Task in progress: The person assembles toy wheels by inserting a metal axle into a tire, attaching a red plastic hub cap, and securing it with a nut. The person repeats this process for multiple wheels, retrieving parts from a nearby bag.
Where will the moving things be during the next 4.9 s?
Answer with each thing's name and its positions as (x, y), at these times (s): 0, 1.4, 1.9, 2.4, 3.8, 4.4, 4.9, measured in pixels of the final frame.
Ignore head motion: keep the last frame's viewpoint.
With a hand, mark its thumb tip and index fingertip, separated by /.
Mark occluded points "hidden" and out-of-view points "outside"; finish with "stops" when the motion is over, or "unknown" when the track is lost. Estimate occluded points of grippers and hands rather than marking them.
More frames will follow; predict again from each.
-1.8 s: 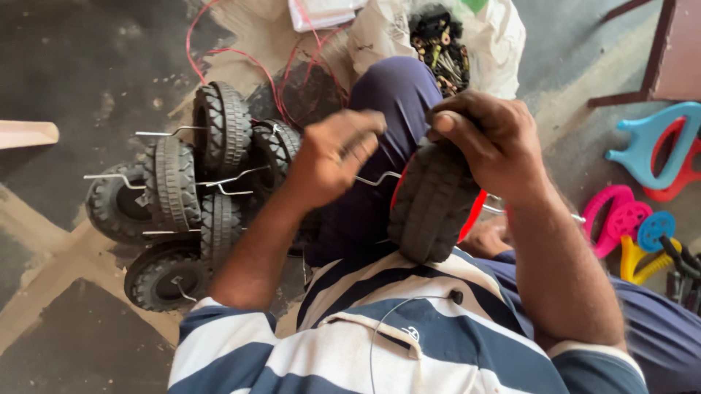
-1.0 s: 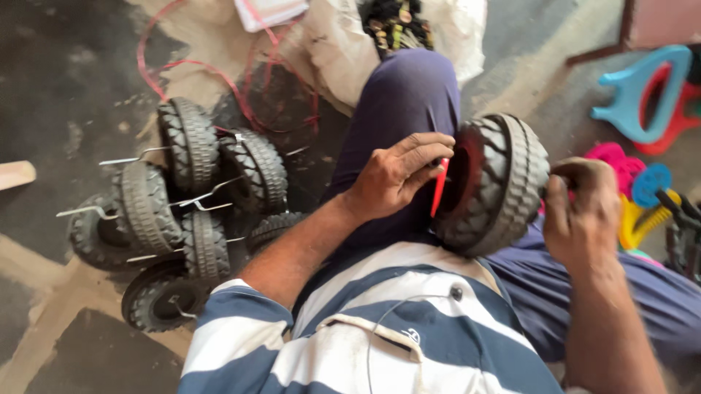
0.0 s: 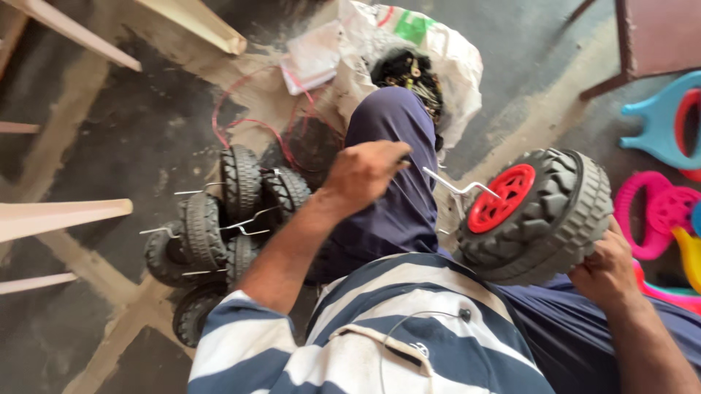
black toy wheel with red hub caps and bent axle: (535, 217) (517, 218) (511, 216) (495, 216) (465, 180) (496, 190) (408, 216)
left hand: (407, 163)/(407, 150) (462, 196)/(464, 189) (459, 200)/(461, 199) (454, 203)/(451, 200) (428, 186)/(433, 185) (455, 199)/(458, 191) (367, 225)/(369, 206)
right hand: (561, 253)/(554, 237) (547, 250)/(540, 240) (536, 248)/(525, 238) (527, 244)/(524, 231) (592, 211)/(589, 198) (497, 198)/(501, 195) (432, 129)/(431, 123)

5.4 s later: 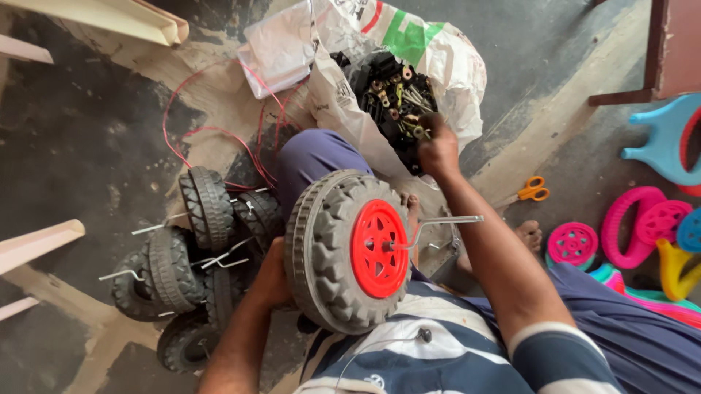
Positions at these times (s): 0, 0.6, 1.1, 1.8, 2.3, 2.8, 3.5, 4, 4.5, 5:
black toy wheel with red hub caps and bent axle: (348, 251) (357, 266) (357, 259) (350, 260) (338, 277) (339, 273) (333, 266) (333, 259) stops
brass eye bolt: (423, 132) (482, 237) (474, 234) (451, 250) (441, 252) (421, 259) (432, 240) (432, 234) (425, 257) (439, 275)
left hand: (321, 274)/(322, 252) (329, 282)/(331, 272) (325, 275)/(328, 266) (320, 272)/(326, 260) (331, 308)/(292, 226) (343, 292)/(292, 222) (352, 299)/(305, 227) (349, 296)/(306, 225) (351, 301)/(314, 228) (351, 294)/(308, 220)
right hand: (423, 136)/(420, 122) (497, 242)/(495, 221) (479, 248)/(482, 233) (461, 261)/(471, 247) (450, 265)/(447, 242) (436, 274)/(420, 250) (435, 264)/(445, 256) (429, 252)/(449, 264) (424, 252)/(426, 252) (428, 311)/(425, 308)

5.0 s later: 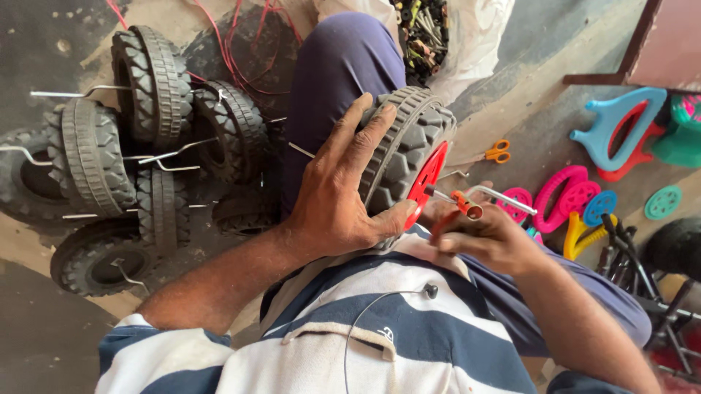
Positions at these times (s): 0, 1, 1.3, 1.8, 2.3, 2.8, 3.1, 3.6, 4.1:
black toy wheel with red hub caps and bent axle: (402, 162) (403, 164) (403, 165) (401, 162) (428, 155) (495, 137) (547, 157) (600, 192) (466, 178)
brass eye bolt: (464, 205) (442, 201) (435, 186) (434, 184) (467, 174) hidden hidden hidden (489, 203)
left hand: (409, 203)/(381, 106) (406, 200)/(374, 109) (411, 201)/(378, 108) (415, 198)/(385, 105) (370, 147)/(366, 104) (378, 137)/(384, 115) (429, 112)/(439, 97) (590, 186)/(616, 169) (423, 164)/(450, 150)
right hand: (450, 239)/(441, 238) (442, 220)/(435, 194) (429, 204)/(437, 176) (440, 202)/(443, 178) (466, 192)/(481, 180) (505, 185)/(513, 189) (535, 210)/(538, 211) (541, 228)/(539, 217) (482, 218)/(497, 213)

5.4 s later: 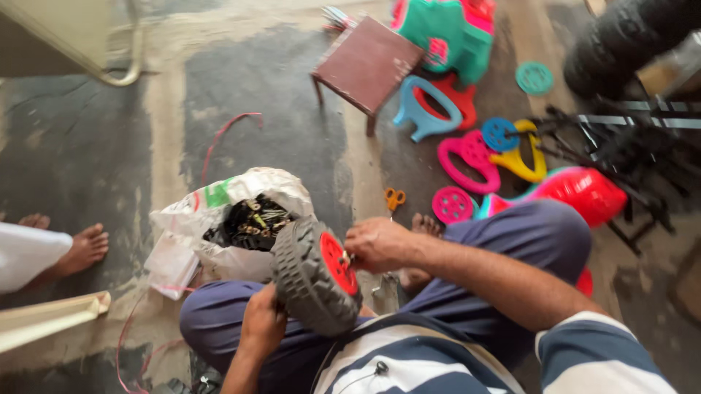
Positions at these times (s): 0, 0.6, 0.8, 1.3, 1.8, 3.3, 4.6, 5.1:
black toy wheel with red hub caps and bent axle: (317, 276) (333, 232) (327, 231) (298, 219) (336, 175) (288, 165) (279, 168) (277, 171)
brass eye bolt: (345, 259) (352, 215) (345, 213) (316, 193) (355, 146) (309, 139) (306, 139) (302, 141)
left hand: (282, 300)/(287, 291) (314, 253)/(316, 257) (309, 252)/(311, 257) (287, 251)/(294, 250) (318, 214)/(319, 206) (266, 200)/(271, 199) (260, 203)/(266, 200) (257, 205)/(263, 202)
right hand: (351, 271)/(352, 257) (455, 184)/(461, 145) (572, 124)/(594, 110) (653, 134)/(668, 125) (533, 120)/(538, 114) (345, 169)/(334, 170) (334, 166)/(329, 171) (332, 167)/(334, 178)

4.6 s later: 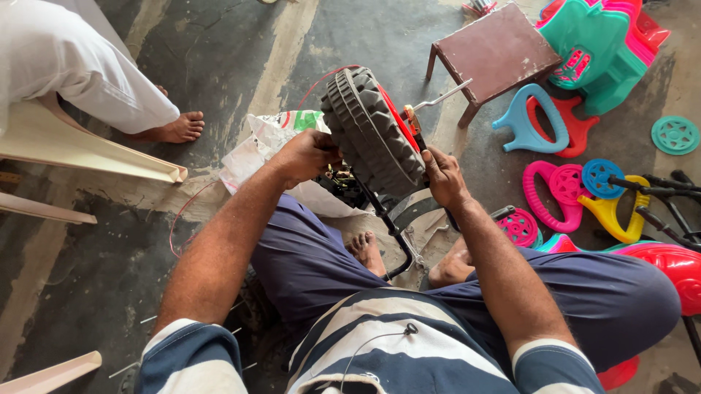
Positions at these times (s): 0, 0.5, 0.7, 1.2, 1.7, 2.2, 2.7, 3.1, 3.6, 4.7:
black toy wheel with red hub caps and bent axle: (372, 131) (369, 133) (367, 133) (379, 132) (363, 118) (333, 150) (331, 211) (373, 213) (410, 226) (514, 196)
black metal fork frame: (414, 208) (413, 208) (410, 207) (408, 209) (424, 207) (450, 192) (444, 191) (435, 162) stops
brass eye bolt: (410, 115) (405, 115) (402, 115) (415, 113) (387, 90) (350, 113) (350, 182) (401, 199) hidden hidden
left hand: (341, 155)/(347, 156) (338, 156)/(343, 156) (337, 156)/(342, 155) (342, 158)/(350, 158) (336, 158)/(342, 152) (318, 197)/(322, 189) (309, 250)/(310, 243) (340, 239)/(345, 233) (350, 228)/(358, 216) (333, 188)/(336, 188)
right hand: (424, 151)/(414, 155) (422, 150)/(416, 163) (422, 151)/(414, 161) (428, 157)/(419, 167) (446, 158)/(433, 167) (467, 143)/(468, 155) (466, 155)/(482, 156) (410, 193)/(399, 177) (464, 245)/(451, 233) (578, 238)/(559, 226)

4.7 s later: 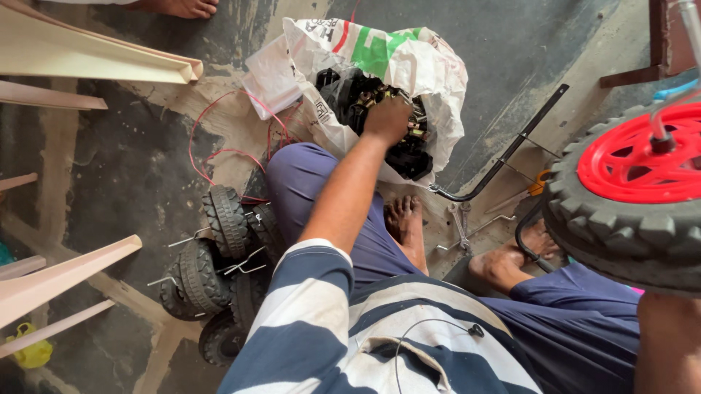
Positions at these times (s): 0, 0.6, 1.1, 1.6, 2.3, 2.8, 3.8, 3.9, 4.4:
black toy wheel with red hub caps and bent axle: (635, 197) (593, 203) (555, 218) (539, 218) (534, 216) (535, 218) (524, 265) (521, 268) (510, 272)
brass eye bolt: hidden (424, 108) (440, 150) (422, 164) (437, 147) (461, 151) (432, 251) (431, 258) (426, 268)
left hand: (401, 117)/(403, 117) (416, 117)/(416, 103) (434, 168)/(443, 137) (436, 179)/(436, 150) (438, 144)/(456, 146) (461, 148)/(471, 145) (427, 247)/(447, 255) (431, 254)/(446, 261) (424, 264)/(435, 264)
right hand: (697, 278)/(676, 252) (617, 258)/(605, 260) (594, 259)/(586, 250) (586, 259)/(574, 250) (567, 259)/(561, 257) (562, 262)/(559, 266) (559, 338)/(554, 280) (551, 340)/(552, 280) (554, 348)/(534, 282)

